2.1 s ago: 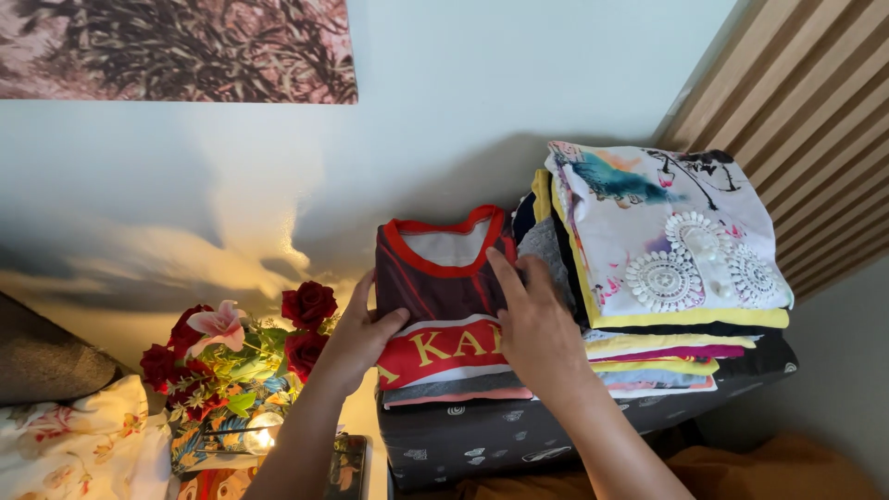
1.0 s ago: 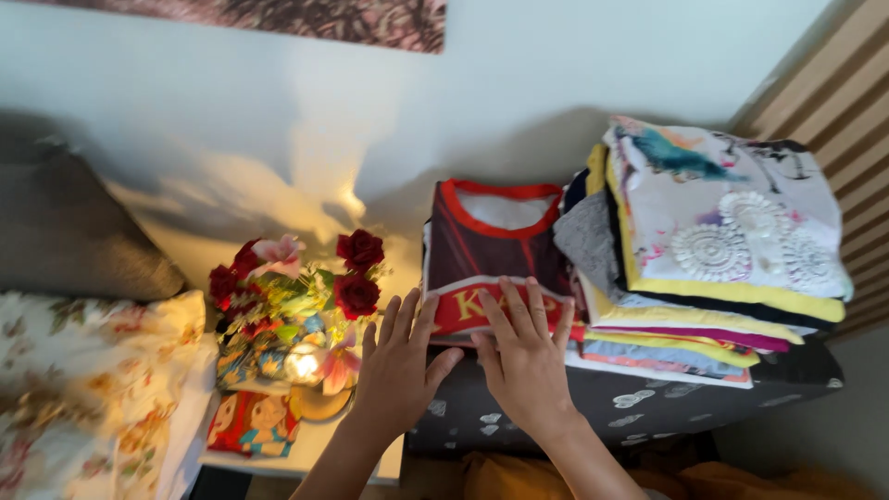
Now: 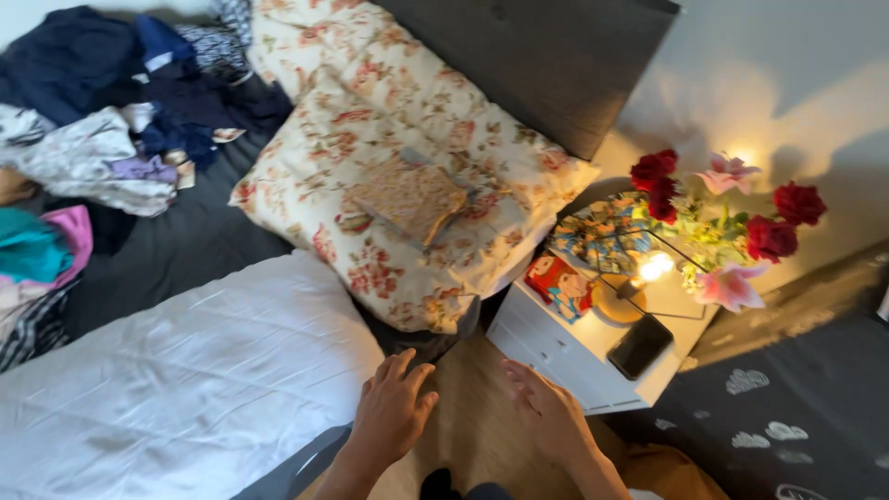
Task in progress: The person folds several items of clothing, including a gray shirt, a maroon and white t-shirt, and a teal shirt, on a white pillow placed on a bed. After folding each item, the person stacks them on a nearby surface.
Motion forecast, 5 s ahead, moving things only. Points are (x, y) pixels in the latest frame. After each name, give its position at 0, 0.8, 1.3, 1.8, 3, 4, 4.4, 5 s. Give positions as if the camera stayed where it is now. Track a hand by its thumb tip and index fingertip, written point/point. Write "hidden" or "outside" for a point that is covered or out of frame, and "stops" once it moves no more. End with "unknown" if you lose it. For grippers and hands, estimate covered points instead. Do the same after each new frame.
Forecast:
teal button-up shirt: (31, 244) (31, 244) (31, 244) (31, 244) (20, 393) outside outside outside
left hand: (434, 398)/(429, 365) (190, 390)/(141, 352) (78, 356)/(50, 349) (73, 315)/(62, 313) outside (17, 438)/outside outside outside
right hand: (516, 390)/(508, 360) (300, 382)/(321, 331) (132, 361)/(148, 324) (73, 310)/(108, 299) (178, 350)/(184, 317) outside (21, 370)/(73, 346) (255, 256)/(259, 258)

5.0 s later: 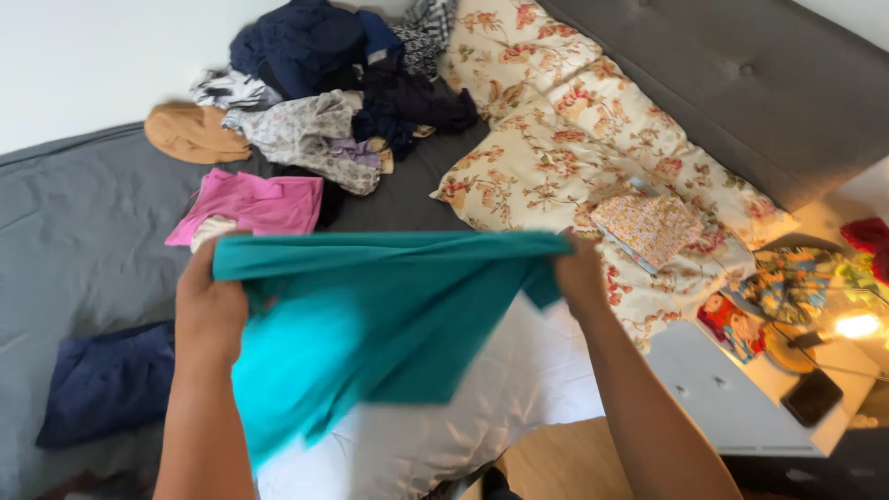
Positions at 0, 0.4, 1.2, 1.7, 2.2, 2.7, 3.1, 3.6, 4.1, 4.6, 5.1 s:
teal button-up shirt: (372, 317) (431, 278) (473, 374) (457, 325) (457, 325) (438, 343) (433, 356) (452, 340) (450, 354) (419, 295) (420, 275)
left hand: (238, 268)/(249, 237) (209, 350)/(192, 310) (420, 435)/(410, 406) (364, 385)/(329, 366) (480, 364)/(476, 336) (544, 372)/(539, 348) (520, 359)/(512, 337) (355, 336)/(315, 326) (325, 341)/(324, 351) (188, 250)/(196, 245) (212, 389)/(210, 370)
right hand: (556, 246)/(550, 248) (612, 291)/(610, 253) (530, 402)/(521, 378) (510, 388)/(507, 355) (532, 357)/(535, 337) (578, 378)/(583, 374) (577, 380)/(577, 383) (600, 365)/(607, 358) (615, 346)/(616, 349) (652, 188)/(639, 187) (640, 285)/(625, 282)

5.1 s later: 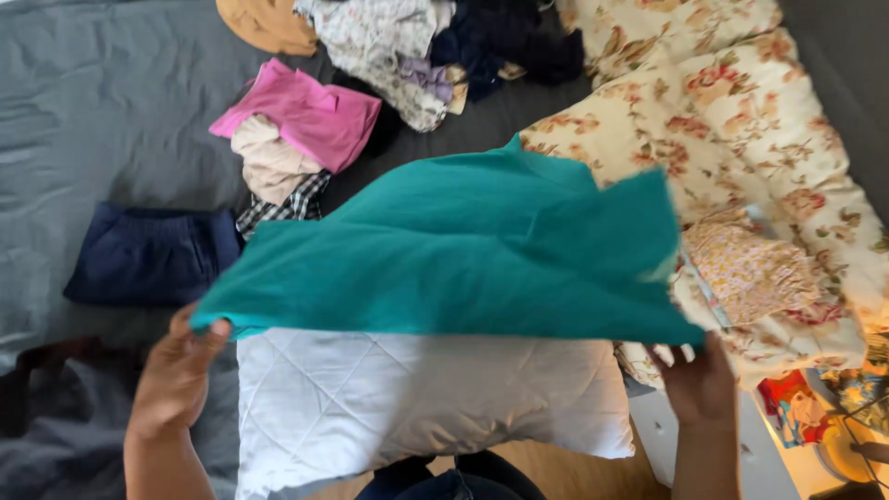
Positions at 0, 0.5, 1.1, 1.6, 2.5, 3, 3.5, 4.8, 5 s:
teal button-up shirt: (458, 257) (444, 279) (432, 306) stops
left hand: (215, 328)/(218, 306) (225, 312)/(240, 304) (269, 360)/(233, 341) (380, 330)/(398, 288) (285, 334)/(275, 331) (338, 322)/(328, 292) (377, 334)/(363, 296) (498, 327)/(514, 323) (511, 320)/(513, 333)
right hand: (714, 333)/(696, 323) (665, 356)/(653, 357) (586, 362)/(616, 355) (414, 357)/(411, 322) (433, 365)/(432, 330) (492, 362)/(496, 328) (617, 371)/(638, 363) (615, 335)/(604, 325) (614, 355)/(597, 353)

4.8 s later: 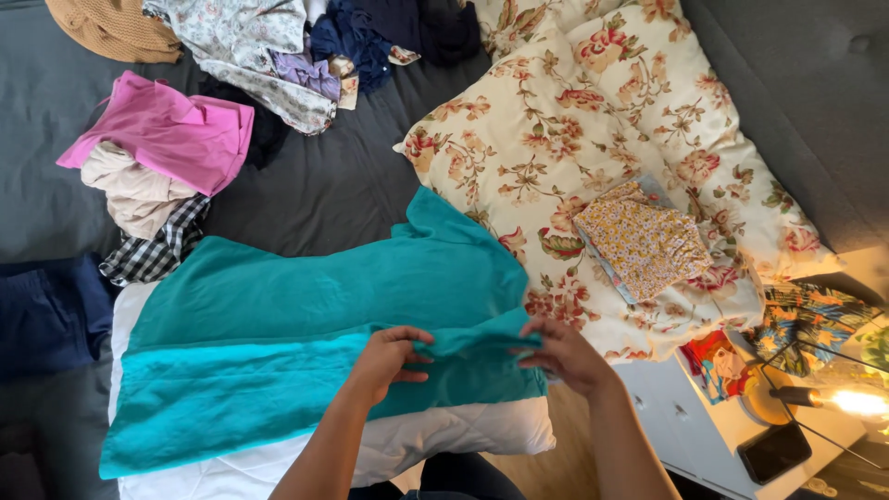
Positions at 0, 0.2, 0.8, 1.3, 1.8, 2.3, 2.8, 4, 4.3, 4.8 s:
teal button-up shirt: (331, 333) (335, 333) (340, 332) (325, 347) (327, 333) (333, 322) (332, 305) (335, 351) (349, 351) (340, 353)
left hand: (413, 345)/(430, 338) (425, 336)/(431, 348) (387, 357)/(387, 339) (362, 333)/(358, 313) (257, 277)/(247, 268) (240, 253)/(250, 236) (206, 233)/(206, 238) (140, 362)/(142, 347) (145, 404)/(157, 380) (223, 339)/(218, 315)
right hand: (534, 337)/(524, 326) (540, 355)/(523, 355) (527, 340)/(553, 323) (484, 325)/(500, 307) (471, 270)/(479, 244) (429, 218)/(440, 188) (468, 211)/(478, 205) (547, 366)/(544, 360) (549, 373)/(543, 368) (431, 354)/(420, 330)

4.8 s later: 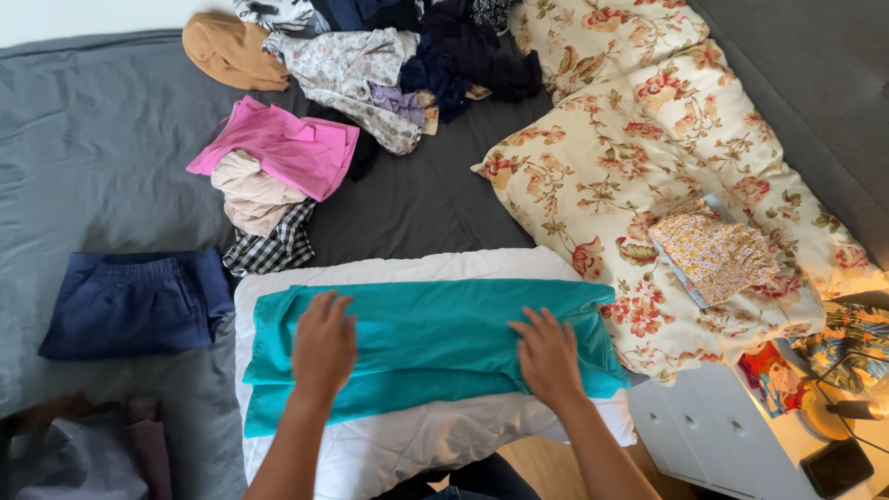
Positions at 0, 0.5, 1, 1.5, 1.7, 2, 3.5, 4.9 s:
left hand: (351, 319)/(347, 299) (328, 301)/(319, 284) (294, 278)/(282, 290) (276, 290)/(269, 296) (259, 272)/(245, 289) (323, 294)/(303, 276) (489, 364)/(510, 330) (524, 327)/(514, 298)
right hand: (525, 347)/(513, 326) (454, 334)/(457, 302) (456, 292)/(460, 278) (458, 292)/(461, 287) (457, 290)/(462, 282) (462, 304)/(467, 286) (599, 325)/(591, 313) (565, 315)/(570, 289)

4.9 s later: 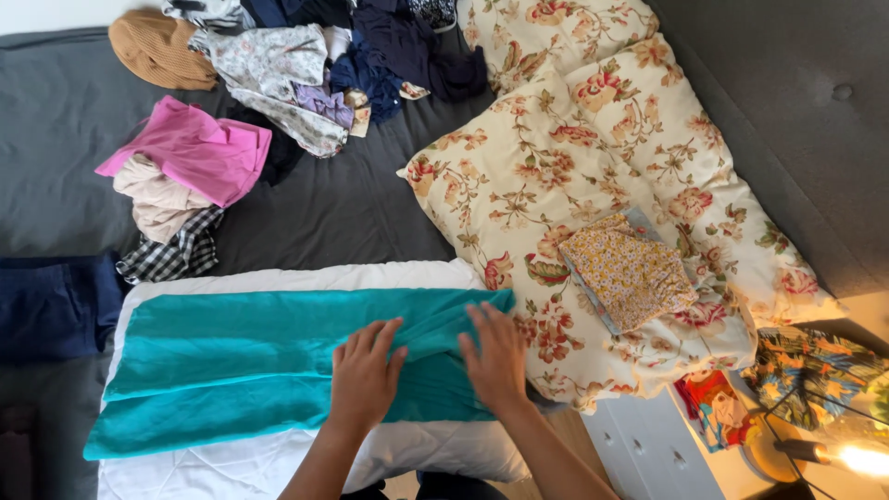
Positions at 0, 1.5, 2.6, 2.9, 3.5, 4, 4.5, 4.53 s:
teal button-up shirt: (306, 364) (322, 341) (376, 340) (377, 342) (367, 341) (373, 348) stops
left hand: (404, 351)/(396, 320) (174, 353)/(143, 352) (268, 320)/(277, 300) (262, 289)/(266, 272) (276, 305)/(262, 293) (276, 337)/(272, 361) stops
right hand: (464, 337)/(471, 308) (260, 386)/(267, 344) (348, 349)/(377, 318) (354, 349)/(381, 314) (354, 349)/(367, 314) (368, 356)/(392, 353) (368, 348)/(395, 347) (369, 348)/(396, 347)

